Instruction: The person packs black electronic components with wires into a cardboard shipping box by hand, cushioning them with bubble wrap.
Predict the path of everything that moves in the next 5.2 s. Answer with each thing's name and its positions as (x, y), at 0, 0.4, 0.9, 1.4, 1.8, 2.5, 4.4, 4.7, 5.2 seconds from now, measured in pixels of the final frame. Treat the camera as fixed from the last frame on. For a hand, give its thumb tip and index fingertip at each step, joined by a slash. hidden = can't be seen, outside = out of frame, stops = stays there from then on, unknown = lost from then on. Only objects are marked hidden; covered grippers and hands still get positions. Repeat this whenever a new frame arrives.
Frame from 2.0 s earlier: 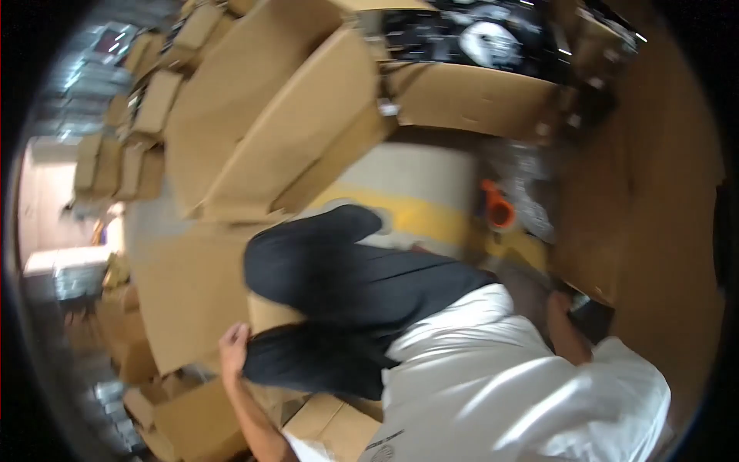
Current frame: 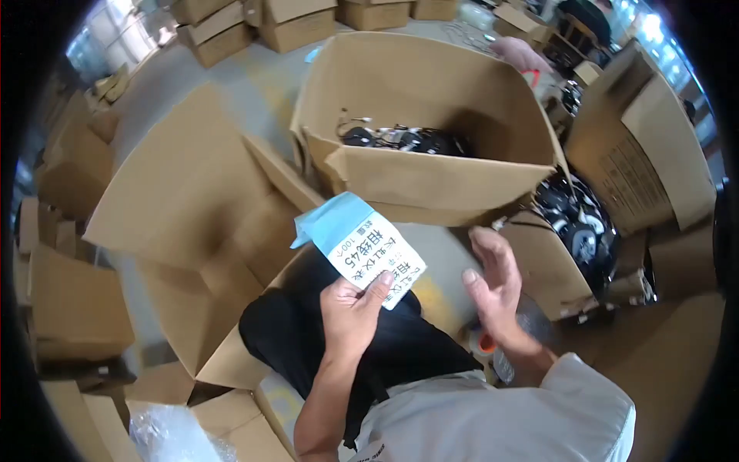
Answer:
white printed label: (375, 256) (396, 302) (492, 168) (353, 239) (282, 233) (198, 191) (175, 204) stops
blue label backing strip: (333, 222) (380, 266) (490, 278) hidden hidden hidden hidden hidden (505, 365)
open cardboard shipping box: (208, 248) (208, 248) (208, 248) (208, 248) (208, 248) (229, 257) (233, 246) stops
left hand: (387, 276)/(387, 264) (402, 315)/(405, 308) (476, 310)/(477, 306) (336, 251)/(339, 236) (301, 246)/(299, 224) (209, 254)/(200, 243) (234, 388)/(227, 384) (224, 318)/(216, 313) (259, 289)/(250, 288)
right hand: (464, 271)/(477, 240) (414, 311)/(400, 291) (511, 163)/(510, 157) (377, 260)/(386, 234) (303, 240)/(295, 220) (206, 186)/(209, 182) (293, 230)/(293, 224) (334, 256)/(328, 248) (472, 332)/(473, 335)

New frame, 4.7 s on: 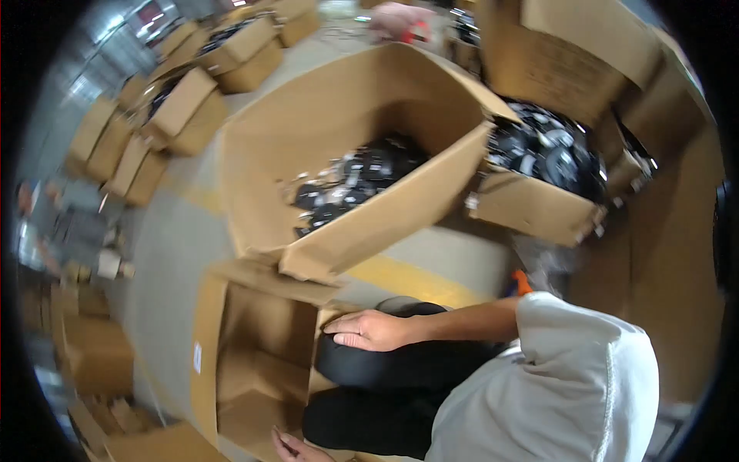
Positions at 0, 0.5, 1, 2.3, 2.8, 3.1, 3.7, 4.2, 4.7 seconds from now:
open cardboard shipping box: (263, 364) (263, 364) (263, 364) (258, 363) (246, 366) stops
left hand: (287, 432)/(279, 429) (299, 395)/(292, 396) (305, 405)/(296, 407) (159, 359)/(131, 356) (245, 383)/(195, 364) (303, 323)/(255, 292) unknown
right hand: (339, 340)/(331, 332) (502, 308)/(505, 308) (444, 306)/(440, 304) (381, 314)/(380, 311) (455, 324)/(459, 327) (478, 301)/(477, 305) (376, 277)/(373, 275) (368, 266)/(366, 261) (381, 277)/(378, 269)

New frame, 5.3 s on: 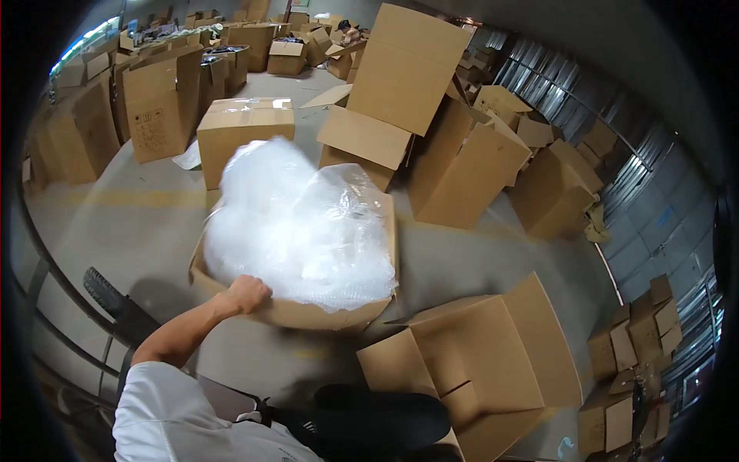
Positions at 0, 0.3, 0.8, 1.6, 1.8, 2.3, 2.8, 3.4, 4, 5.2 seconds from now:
cardboard box of bubble wrap: (300, 245) (268, 289) stops
bubble wrap sheet: (346, 214) (346, 214) (265, 212) (458, 415) (457, 438) (460, 461) outside (487, 434) (534, 344) (416, 385)
left hand: (265, 299)/(257, 294) (294, 285)/(286, 261) (261, 189)/(257, 189) (437, 400)/(457, 359) (441, 445)/(459, 430) (433, 443)/(443, 435) (435, 446)/(451, 433) (524, 434)/(523, 424) (460, 323)/(461, 321) (403, 375)/(409, 370)
right hand: outside outside outside (509, 454)/(513, 444) outside/(530, 459) outside outside outside/(567, 442) (517, 448)/(515, 443) (438, 406)/(438, 409)

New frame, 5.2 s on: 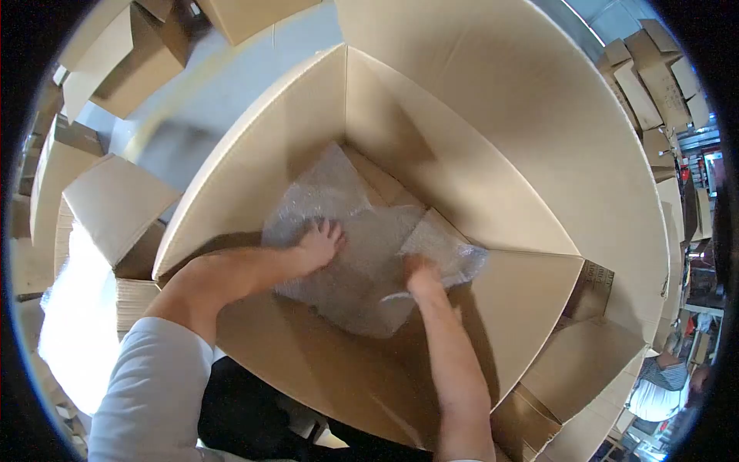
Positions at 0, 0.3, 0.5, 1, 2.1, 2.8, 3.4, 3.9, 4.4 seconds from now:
bubble wrap sheet: (364, 243) (379, 249) (381, 254) (353, 220) stops
black wired electronic component: hidden hidden hidden hidden (495, 365) (581, 452) (529, 442) (526, 441) outside
left hand: (326, 251)/(333, 235) (334, 247)/(342, 226) (300, 240)/(316, 219) (356, 428)/(379, 393) (381, 435)/(381, 415) (563, 461)/(590, 419) (498, 453)/(537, 450) (505, 461)/(567, 417) outside
right hand: (406, 262)/(410, 261) (410, 291)/(416, 282) (386, 273)/(387, 273) outside/(539, 453) (496, 365)/(508, 354) outside/(585, 458) (503, 461)/(540, 424) outside/(465, 424) outside/(540, 437)

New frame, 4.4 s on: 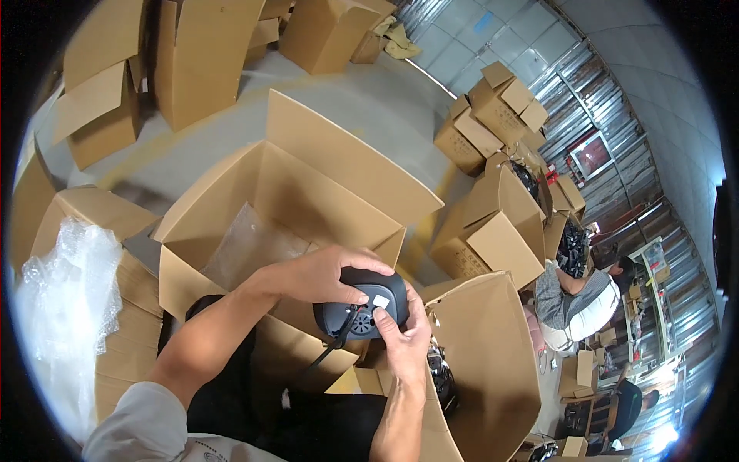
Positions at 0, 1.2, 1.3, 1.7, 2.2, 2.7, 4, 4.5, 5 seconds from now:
black wired electronic component: (361, 304) (390, 293) (389, 293) (389, 291) (390, 293) (388, 294) (389, 296) stops
left hand: (362, 303)/(389, 275) (383, 294)/(388, 287) (384, 295)/(388, 288) (386, 298)/(391, 289) (385, 299)/(393, 293) stops
right hand: (376, 307)/(398, 281) (391, 303)/(413, 288) stops

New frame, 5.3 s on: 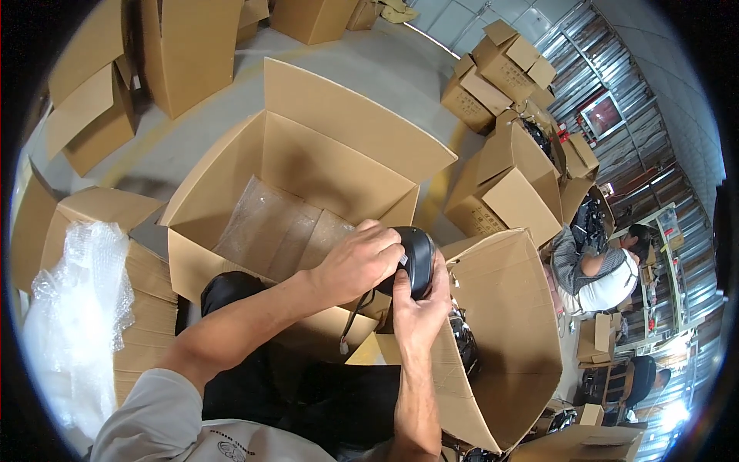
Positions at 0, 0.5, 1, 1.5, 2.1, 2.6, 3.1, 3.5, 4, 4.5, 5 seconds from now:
black wired electronic component: (406, 262) (406, 263) (410, 263) (404, 263) (401, 264) (398, 264) (398, 266) (391, 266) (399, 265) stops
left hand: (394, 264)/(393, 260) (393, 263)/(393, 257) (400, 262)/(400, 252) (392, 262)/(389, 256) (392, 262)/(390, 257) (386, 255)/(386, 258) (395, 254)/(390, 252) (389, 246)/(385, 245) (396, 261)/(394, 255) stops

